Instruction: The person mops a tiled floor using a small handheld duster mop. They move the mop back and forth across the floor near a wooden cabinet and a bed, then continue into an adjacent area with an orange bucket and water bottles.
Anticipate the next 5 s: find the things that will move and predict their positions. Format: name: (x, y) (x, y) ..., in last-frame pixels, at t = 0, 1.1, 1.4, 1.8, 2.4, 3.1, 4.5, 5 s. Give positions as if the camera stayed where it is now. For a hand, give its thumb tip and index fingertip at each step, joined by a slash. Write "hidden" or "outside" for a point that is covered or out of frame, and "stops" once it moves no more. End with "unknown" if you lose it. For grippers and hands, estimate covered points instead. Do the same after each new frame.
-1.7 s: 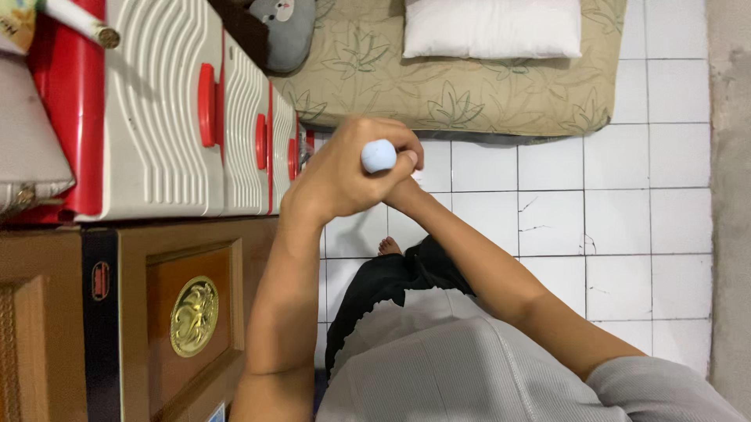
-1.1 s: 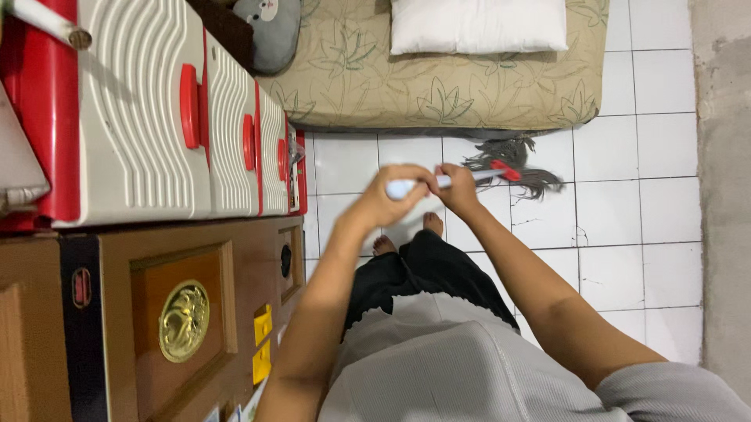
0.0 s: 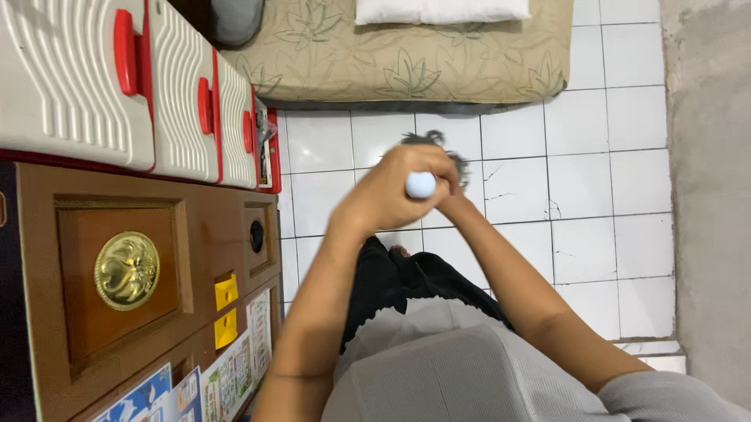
string mop with pale blue handle: (426, 176) (332, 219) (376, 213) (476, 200) (347, 220) (461, 234) (384, 311) (367, 297)
left hand: (444, 186)/(451, 183) (367, 241)/(365, 235) (399, 241)/(405, 233) (445, 231)/(448, 232) (393, 235)/(389, 234) (464, 270)/(475, 262) (372, 401)/(381, 394) (318, 358)/(325, 355)
right hand: (401, 179)/(401, 171) (296, 233)/(291, 223) (361, 215)/(359, 199) (439, 202)/(449, 199) (315, 228)/(309, 221) (435, 227)/(441, 219) (380, 267)/(389, 276) (347, 269)/(356, 270)

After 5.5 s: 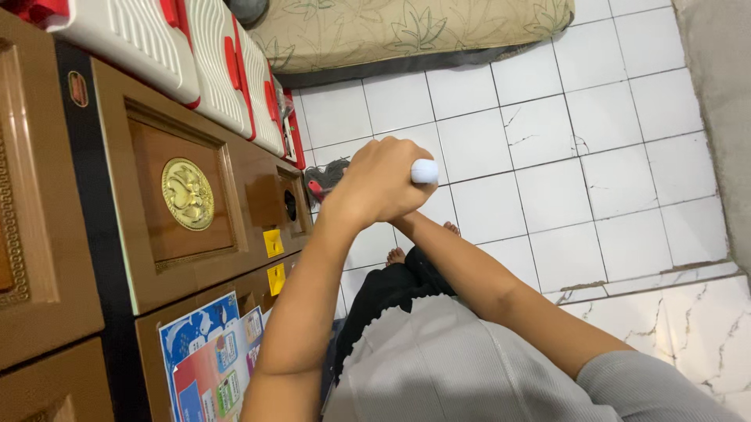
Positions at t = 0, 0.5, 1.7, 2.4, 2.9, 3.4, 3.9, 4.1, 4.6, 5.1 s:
string mop with pale blue handle: (375, 179) (465, 182) (398, 188) (402, 172) (412, 179) (477, 195) (438, 197) (413, 192) (486, 232) (560, 251)
left hand: (426, 180)/(418, 184) (465, 209)/(475, 207) (426, 202)/(432, 196) (388, 186)/(394, 189) (431, 196)/(429, 199) (472, 226)/(484, 225) (428, 200)/(431, 204) (439, 210)/(433, 208) (531, 269)/(536, 262) (565, 318)/(571, 315)
right hand: (360, 176)/(348, 170) (444, 180)/(446, 182) (354, 188)/(357, 186) (370, 176)/(366, 164) (342, 190)/(332, 176) (451, 188)/(463, 194) (400, 190)/(401, 173) (357, 212)/(358, 188) (421, 231)/(409, 217) (518, 240)/(532, 248)

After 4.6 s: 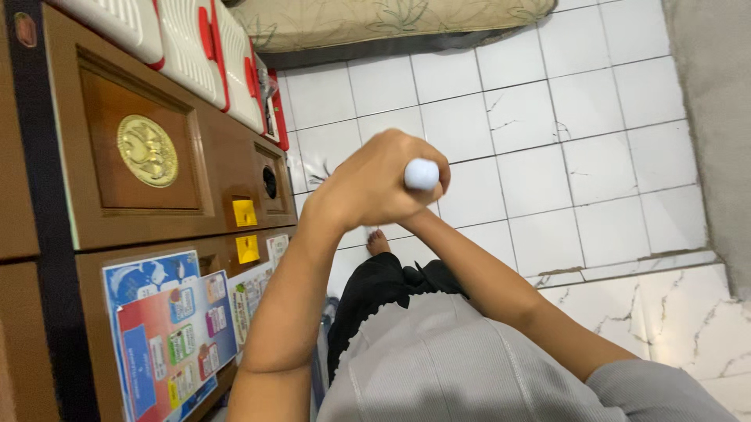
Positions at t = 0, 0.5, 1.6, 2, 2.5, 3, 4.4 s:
string mop with pale blue handle: (411, 176) (502, 210) (414, 265) (491, 228) (397, 276) (407, 283) (406, 301)
left hand: (430, 193)/(436, 188) (491, 264)/(498, 262) (452, 303)/(456, 295) (475, 279)/(481, 279) (420, 300)/(418, 297) (448, 326)/(450, 315) (468, 315)/(460, 314)
right hand: (361, 184)/(353, 172) (473, 207)/(486, 215) (385, 263)/(383, 254) (459, 218)/(472, 225) (363, 264)/(359, 257) (377, 286)/(365, 274) (377, 289)/(373, 284)

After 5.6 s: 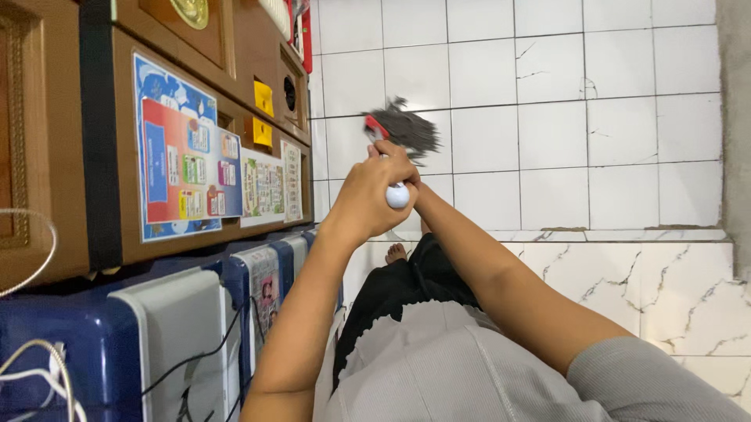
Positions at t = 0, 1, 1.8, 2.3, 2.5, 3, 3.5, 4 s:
string mop with pale blue handle: (387, 158) (440, 195) (397, 221) (477, 209) (434, 208) (367, 219) (435, 232) (440, 214)
left hand: (412, 191)/(414, 189) (412, 243)/(418, 241) (410, 245)/(416, 240) (440, 242)/(446, 240) (399, 225)/(405, 225) (410, 235)/(407, 235) (445, 259)/(453, 251) (421, 224)/(424, 224)
right hand: (367, 151)/(374, 155) (419, 189)/(428, 196) (360, 212)/(358, 199) (448, 199)/(458, 207) (407, 198)/(412, 194) (351, 211)/(345, 203) (416, 225)/(416, 215) (413, 202)/(417, 196)

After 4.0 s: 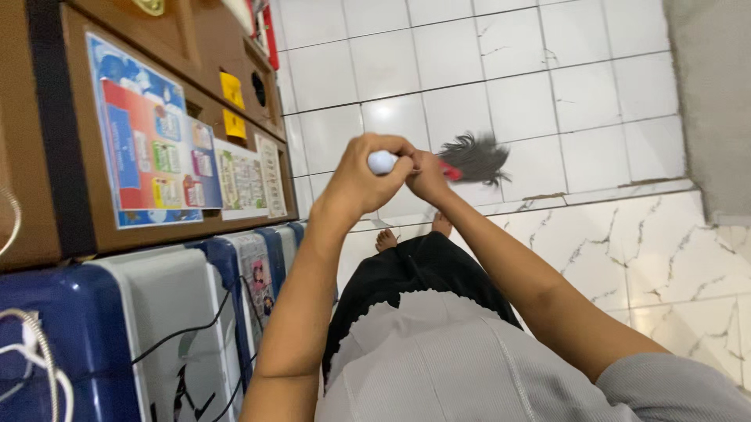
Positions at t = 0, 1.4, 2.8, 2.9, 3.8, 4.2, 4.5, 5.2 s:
string mop with pale blue handle: (425, 168) (418, 166) (631, 182) (636, 186) (613, 185) (666, 203) (645, 195) (437, 290)
left hand: (407, 164)/(410, 166) (400, 163)/(405, 168) (640, 198)/(644, 201) (630, 211)/(634, 213) (718, 205)/(719, 199) (677, 228)/(684, 230) (666, 206)/(668, 209) (493, 336)/(492, 329)
right hand: (396, 167)/(400, 162) (397, 167)/(406, 167) (569, 178)/(576, 188) (570, 182)/(578, 191) (522, 193)/(517, 188) (601, 199)/(609, 205) (578, 195)/(585, 189) (405, 278)/(405, 269)

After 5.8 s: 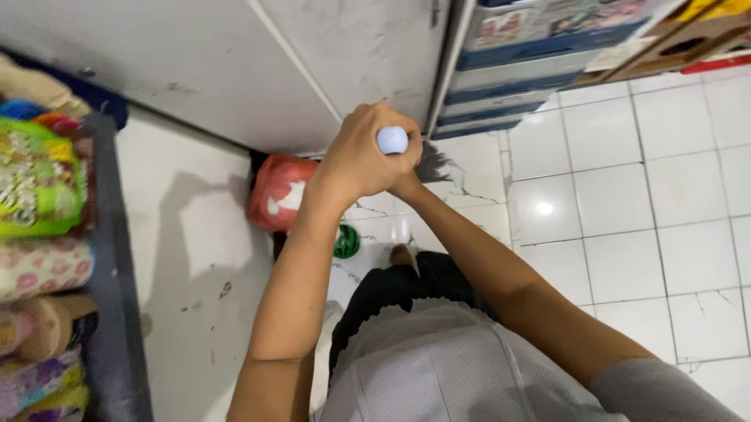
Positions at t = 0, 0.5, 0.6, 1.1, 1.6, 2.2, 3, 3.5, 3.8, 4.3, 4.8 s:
string mop with pale blue handle: (399, 144) (392, 178) (404, 179) (390, 182) (356, 180) (416, 201) (406, 268) (464, 319) (432, 362) (438, 359) (402, 391)
left hand: (418, 143)/(411, 147) (394, 188)/(401, 186) (400, 196)/(406, 196) (358, 198)/(364, 197) (350, 191)/(352, 192) (369, 219)/(377, 222) (430, 316)/(437, 311) (465, 373)/(469, 371) (492, 404)/(485, 398) outside/(457, 421) outside
right hand: (358, 165)/(360, 141) (375, 178)/(372, 170) (397, 184)/(397, 174) (383, 184)/(391, 181) (343, 178)/(331, 173) (397, 203)/(402, 193) (399, 260)/(391, 249) (439, 285)/(432, 272) (445, 314)/(415, 312) (426, 332)/(418, 312) (394, 356)/(389, 341)

